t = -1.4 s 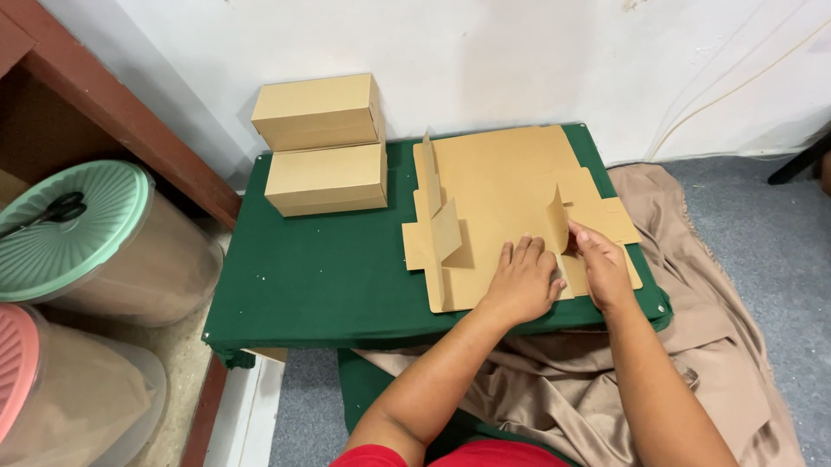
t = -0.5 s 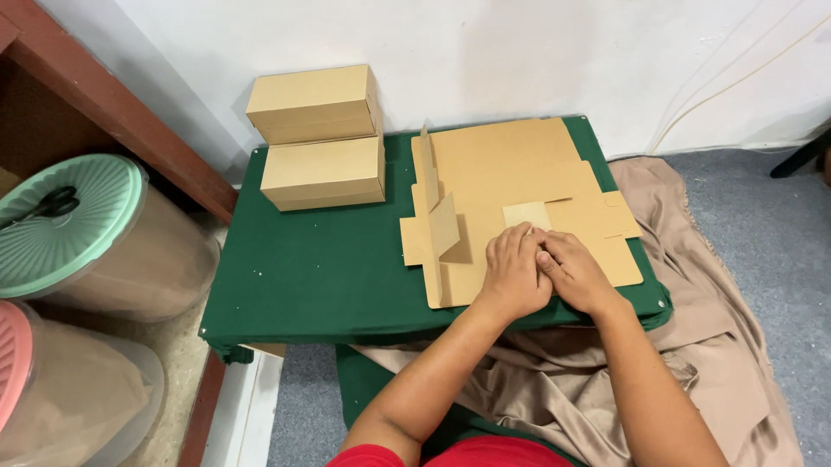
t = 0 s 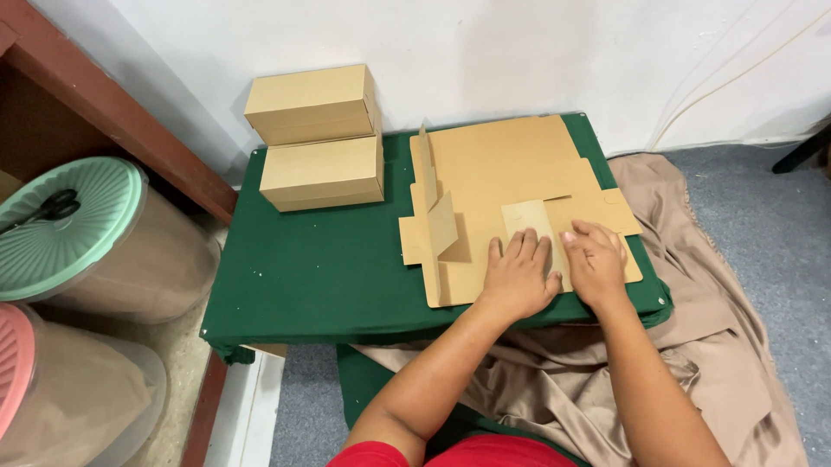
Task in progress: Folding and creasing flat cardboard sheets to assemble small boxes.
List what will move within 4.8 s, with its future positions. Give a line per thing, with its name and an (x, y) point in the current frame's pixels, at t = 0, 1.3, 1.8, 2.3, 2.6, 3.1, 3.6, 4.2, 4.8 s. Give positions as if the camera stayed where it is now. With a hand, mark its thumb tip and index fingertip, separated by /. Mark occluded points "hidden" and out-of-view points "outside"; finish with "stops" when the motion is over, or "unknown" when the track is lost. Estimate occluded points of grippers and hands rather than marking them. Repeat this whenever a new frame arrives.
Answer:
left hand: (558, 277)/(545, 242) (558, 274)/(543, 244) (557, 277)/(541, 242) (554, 278)/(541, 243) (554, 279)/(542, 245) (550, 275)/(542, 246) (548, 231)/(537, 205) (546, 239)/(531, 213) (547, 238)/(534, 212)
right hand: (567, 236)/(561, 237) (537, 207)/(540, 207) (535, 220)/(539, 211) (542, 235)/(547, 230) (544, 250)/(551, 244) (547, 262)/(555, 258) (547, 263)/(553, 258) (565, 201)/(576, 192) (562, 185)/(561, 191)

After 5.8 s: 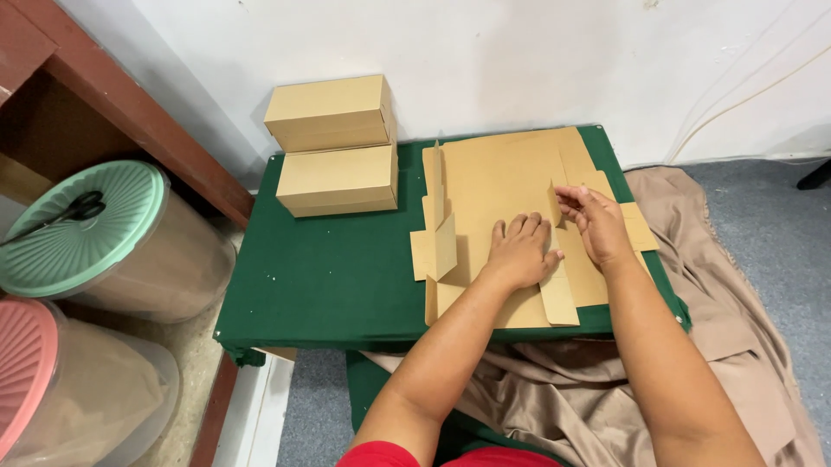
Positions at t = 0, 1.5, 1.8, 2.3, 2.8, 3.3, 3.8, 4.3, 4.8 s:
left hand: (558, 251)/(548, 223) (555, 256)/(545, 222) (561, 259)/(546, 228) (561, 258)/(545, 228) (560, 259)/(545, 231) (557, 258)/(544, 229) (558, 255)/(542, 230) (560, 226)/(537, 203) (562, 228)/(537, 199)
right hand: (582, 186)/(563, 188) (538, 211)/(544, 209) (534, 200)/(542, 199) (537, 196)/(544, 202) (536, 205)/(541, 202) (545, 202)/(552, 215) (573, 186)/(565, 200) (588, 182)/(580, 190) (576, 162)/(571, 176)

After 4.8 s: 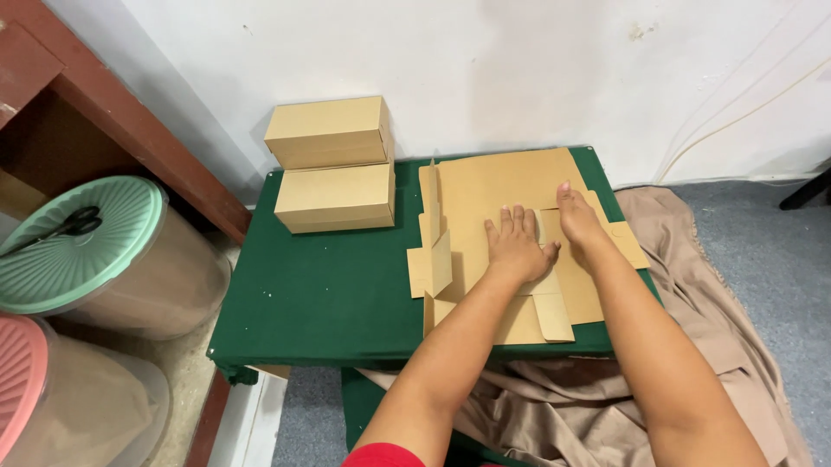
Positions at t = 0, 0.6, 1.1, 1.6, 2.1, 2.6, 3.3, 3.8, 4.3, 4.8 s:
right hand: (566, 181)/(562, 193) (586, 172)/(561, 172) (575, 180)/(568, 165) (533, 191)/(533, 179) (527, 200)/(535, 199) (520, 196)/(537, 190) (506, 185)/(532, 179) (508, 187)/(530, 181) (514, 210)/(539, 210) (531, 207)/(541, 206)

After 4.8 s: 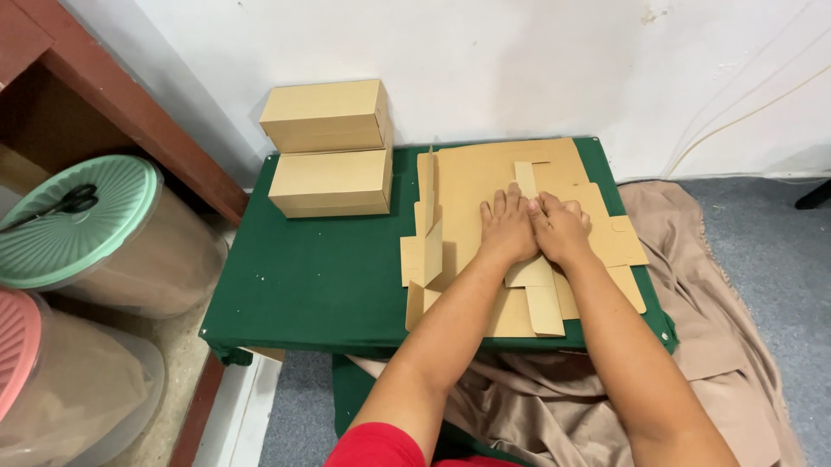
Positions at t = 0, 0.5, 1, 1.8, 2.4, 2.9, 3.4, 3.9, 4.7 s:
left hand: (542, 230)/(524, 203) (552, 229)/(526, 203) (550, 223)/(525, 199) (550, 227)/(523, 199) (551, 226)/(525, 197) (544, 226)/(523, 195) (514, 213)/(497, 180) (510, 243)/(495, 228) (455, 275)/(435, 246)
right hand: (528, 197)/(540, 197) (554, 155)/(554, 164) (561, 138)/(551, 149) (512, 160)/(526, 158) (502, 162)/(529, 158) (518, 163)/(537, 160) (520, 214)/(522, 204) (516, 239)/(523, 210) (516, 233)/(533, 212)

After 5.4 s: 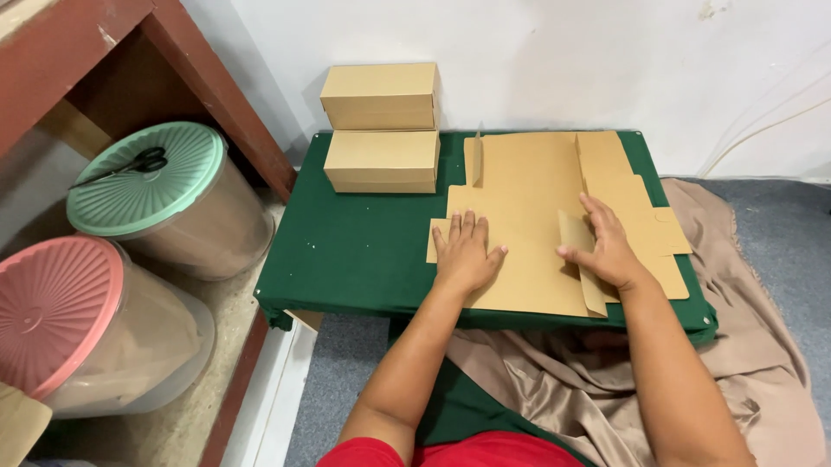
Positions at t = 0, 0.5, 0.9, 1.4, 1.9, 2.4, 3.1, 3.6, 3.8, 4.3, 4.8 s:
flat die-cut cardboard box sheet: (525, 218) (531, 214) (533, 215) (532, 215) (531, 215) (537, 210) (537, 210) (540, 208) (540, 208) (531, 205) (530, 203)
left hand: (504, 247)/(484, 221) (499, 243)/(482, 221) (463, 224)/(462, 213) (424, 273)/(434, 257) (442, 288)/(462, 255) (476, 249)/(466, 243) (481, 255)/(474, 245) (486, 260)/(472, 240) (486, 258)/(473, 245) (465, 236)/(459, 237) (464, 234)/(456, 234)
right hand: (558, 254)/(582, 196) (606, 244)/(617, 205) (622, 242)/(630, 209) (621, 235)/(618, 220) (619, 235)/(617, 220) (625, 226)/(620, 220) (614, 232)/(621, 218) (620, 232)/(630, 216) (621, 231)/(633, 215) (607, 259)/(588, 235) (601, 263)/(582, 242)

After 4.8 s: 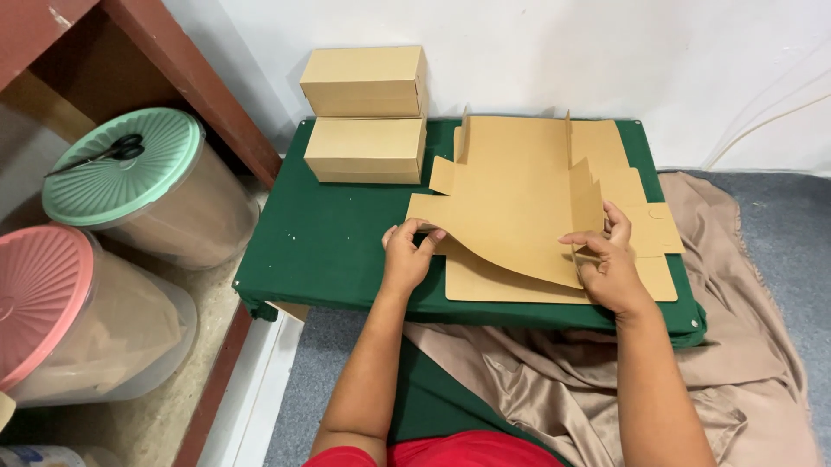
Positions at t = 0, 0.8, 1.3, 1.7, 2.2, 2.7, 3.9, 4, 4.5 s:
flat die-cut cardboard box sheet: (513, 200) (519, 196) (521, 190) (518, 187) (520, 178) stops
left hand: (444, 231)/(437, 230) (456, 249)/(439, 245) (446, 231)/(429, 229) (471, 249)/(463, 220) (489, 205)/(482, 210) (494, 195)/(474, 195) (541, 229)/(538, 199) (537, 228)/(535, 199) (507, 220)/(507, 196)
right hand: (586, 263)/(566, 241) (620, 247)/(612, 240) (589, 240)/(602, 233) (588, 238)/(597, 237) (602, 224)/(607, 232) (607, 230)/(617, 229) (547, 253)/(557, 223) (546, 254)/(554, 225) (548, 259)/(548, 239)

